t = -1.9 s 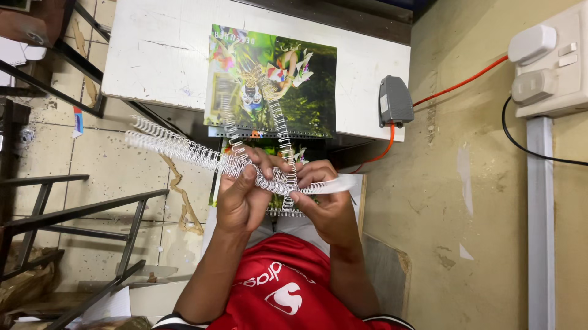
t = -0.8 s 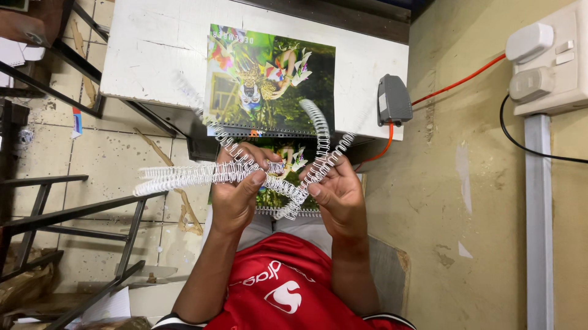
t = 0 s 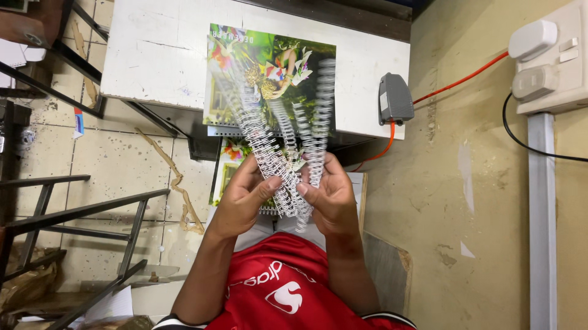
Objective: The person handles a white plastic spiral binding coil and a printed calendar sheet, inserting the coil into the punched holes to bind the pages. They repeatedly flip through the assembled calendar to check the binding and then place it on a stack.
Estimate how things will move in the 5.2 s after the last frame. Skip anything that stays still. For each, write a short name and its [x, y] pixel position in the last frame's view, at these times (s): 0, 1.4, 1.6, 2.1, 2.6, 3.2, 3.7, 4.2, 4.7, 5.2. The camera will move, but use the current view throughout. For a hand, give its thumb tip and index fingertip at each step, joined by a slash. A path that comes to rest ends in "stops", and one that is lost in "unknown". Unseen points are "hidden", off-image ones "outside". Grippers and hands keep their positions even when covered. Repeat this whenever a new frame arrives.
bunch of white binding coils: [283, 160] [294, 162] [298, 158] [294, 161] [290, 161] [295, 158] [287, 165] [290, 161] [281, 164] [297, 160]
left hand: [277, 179]/[283, 147] [284, 181]/[275, 167] [285, 171]/[282, 165] [288, 185]/[285, 176] [272, 165]/[274, 165] [279, 169]/[274, 164] [279, 177]/[282, 158] [280, 174]/[285, 152] [274, 167]/[272, 151] [286, 178]/[285, 175]
right hand: [299, 182]/[310, 152] [302, 182]/[322, 161] [294, 186]/[308, 153] [299, 179]/[303, 165] [291, 187]/[294, 169] [297, 184]/[299, 170] [300, 181]/[300, 171] [293, 182]/[295, 166] [290, 186]/[294, 170] [307, 172]/[305, 162]

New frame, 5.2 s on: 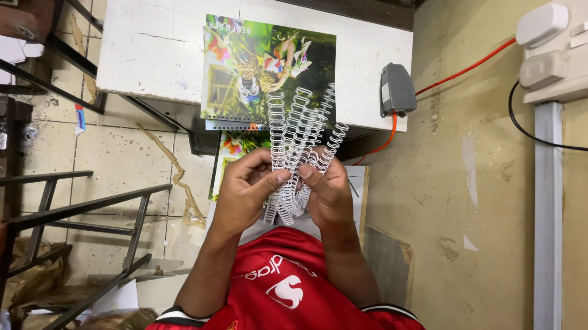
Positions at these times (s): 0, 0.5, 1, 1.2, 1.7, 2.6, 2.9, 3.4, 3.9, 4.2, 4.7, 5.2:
bunch of white binding coils: [294, 154] [301, 161] [298, 167] [282, 176] [296, 173] [278, 182] [273, 182] [258, 184] [248, 175] [251, 181] [219, 185] [126, 178]
small bunch of white binding coils: hidden hidden hidden hidden hidden hidden hidden [313, 173] [303, 178] [303, 182] [311, 176] [353, 45]
left hand: [282, 172]/[281, 169] [286, 173]/[289, 151] [284, 178]/[290, 173] [267, 176]/[277, 165] [294, 178]/[291, 150] [276, 187]/[275, 160] [270, 195]/[270, 166] [275, 193]/[269, 158] [256, 184]/[249, 156] [270, 198]/[270, 170] [258, 212]/[250, 184] [192, 199]/[189, 185]
right hand: [304, 166]/[302, 156] [299, 179]/[296, 161] [302, 179]/[298, 162] [318, 158]/[318, 148] [351, 147]/[348, 135] [291, 203]/[295, 180] [288, 199]/[288, 178] [321, 165]/[309, 148] [304, 178]/[293, 158] [304, 174]/[294, 158] [314, 165]/[307, 146] [341, 76]/[363, 7]

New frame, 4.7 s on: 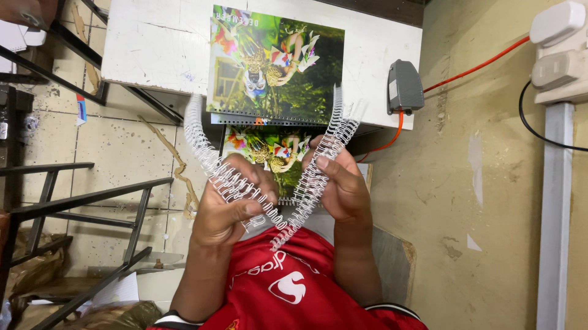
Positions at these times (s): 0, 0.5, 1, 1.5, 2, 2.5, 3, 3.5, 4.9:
bunch of white binding coils: [228, 179] [133, 169] [129, 135] [256, 97] [271, 108] [271, 125] outside outside outside
small bunch of white binding coils: [317, 172] [364, 44] outside stops
left hand: [265, 207]/[257, 178] [197, 192]/[195, 179] [213, 173]/[216, 166] [257, 143]/[272, 145] [245, 147]/[261, 143] [252, 156]/[255, 150] outside [202, 21]/outside outside
right hand: [320, 161]/[314, 142] [350, 71]/[376, 1] [328, 20]/[333, 9] [263, 113]/[262, 95] [258, 133]/[259, 113] [261, 146]/[260, 125] [282, 158]/[275, 151] [288, 175]/[281, 171] [296, 173]/[290, 170]

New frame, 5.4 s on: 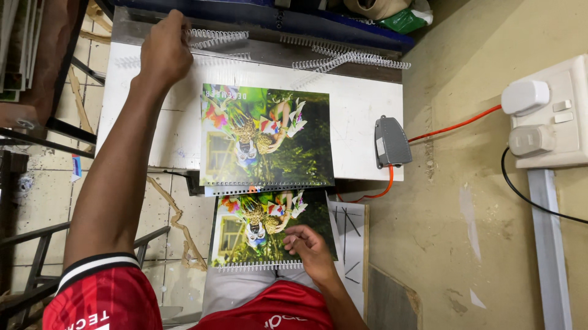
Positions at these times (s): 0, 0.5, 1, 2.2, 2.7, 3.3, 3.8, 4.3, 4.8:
bunch of white binding coils: [198, 39] [200, 52] stops
single white binding coil: [216, 39] [219, 39] [317, 213] [358, 163] [353, 149] [344, 169] [243, 211] [238, 209] [269, 209]
calendar with December page: [266, 138] [266, 138] [266, 138] [279, 142] [287, 132] [278, 158] stops
left hand: [174, 40]/[184, 35] [207, 47]/[209, 41] [305, 242]/[310, 249] [218, 175]/[216, 160] [232, 159]/[226, 140] [239, 198]/[230, 175] [219, 199]/[231, 200] [228, 205]/[235, 204] [229, 207]/[231, 208]
right hand: [292, 237]/[285, 234] [287, 238]/[281, 235] [298, 231]/[287, 210] [338, 173]/[344, 174] [344, 154]/[350, 157] [339, 180]/[351, 171] [243, 223]/[230, 207] [235, 209]/[238, 217] [306, 219]/[302, 224]

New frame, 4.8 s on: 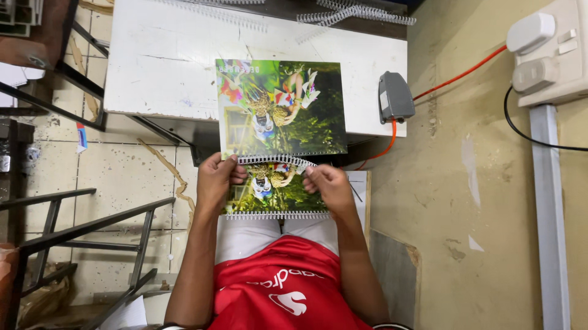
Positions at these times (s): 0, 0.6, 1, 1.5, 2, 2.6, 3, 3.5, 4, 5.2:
single white binding coil: [274, 159] [291, 157] [291, 156] [291, 157] [288, 157] [287, 158] [284, 162] [215, 217] [257, 171] [312, 140]
calendar with December page: [281, 108] [283, 110] [282, 110] [282, 110] [281, 110] [281, 111] [282, 113] [273, 188] [294, 209] [315, 175]
left hand: [234, 157]/[236, 160] [234, 158]/[236, 159] [234, 159]/[236, 160] [233, 159]/[236, 158] [229, 155]/[232, 160] [240, 157]/[234, 152] [229, 154]/[228, 152] [216, 185]/[209, 173] [226, 208]/[236, 194] outside
right hand: [309, 168]/[305, 175] [305, 154]/[299, 166] [306, 154]/[303, 163] [306, 156]/[306, 162] [327, 150]/[332, 161] [329, 149]/[327, 153] [335, 155]/[334, 152] [366, 180]/[339, 190] [339, 203]/[334, 196] [312, 210]/[306, 210]

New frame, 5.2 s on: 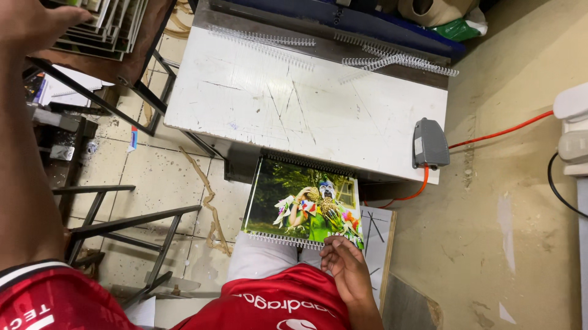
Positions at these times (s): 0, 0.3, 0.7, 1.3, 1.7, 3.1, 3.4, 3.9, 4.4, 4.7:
calendar with 2026 cover: hidden hidden [172, 93] [279, 221] [273, 238] [283, 242] [284, 243] [280, 246] stops
left hand: [89, 9]/[57, 15] outside [220, 179]/[212, 176] [238, 210]/[221, 197] [239, 219]/[238, 208] [251, 223]/[248, 212] [251, 224]/[247, 212] [249, 226]/[248, 215] stops
right hand: [334, 243]/[327, 242] [311, 232]/[303, 231] [296, 161]/[255, 153] [329, 234]/[323, 221] [321, 245]/[312, 222] [327, 246]/[306, 210] [327, 243]/[313, 214] [322, 248]/[309, 220] [321, 252]/[308, 223] [321, 256]/[309, 223]

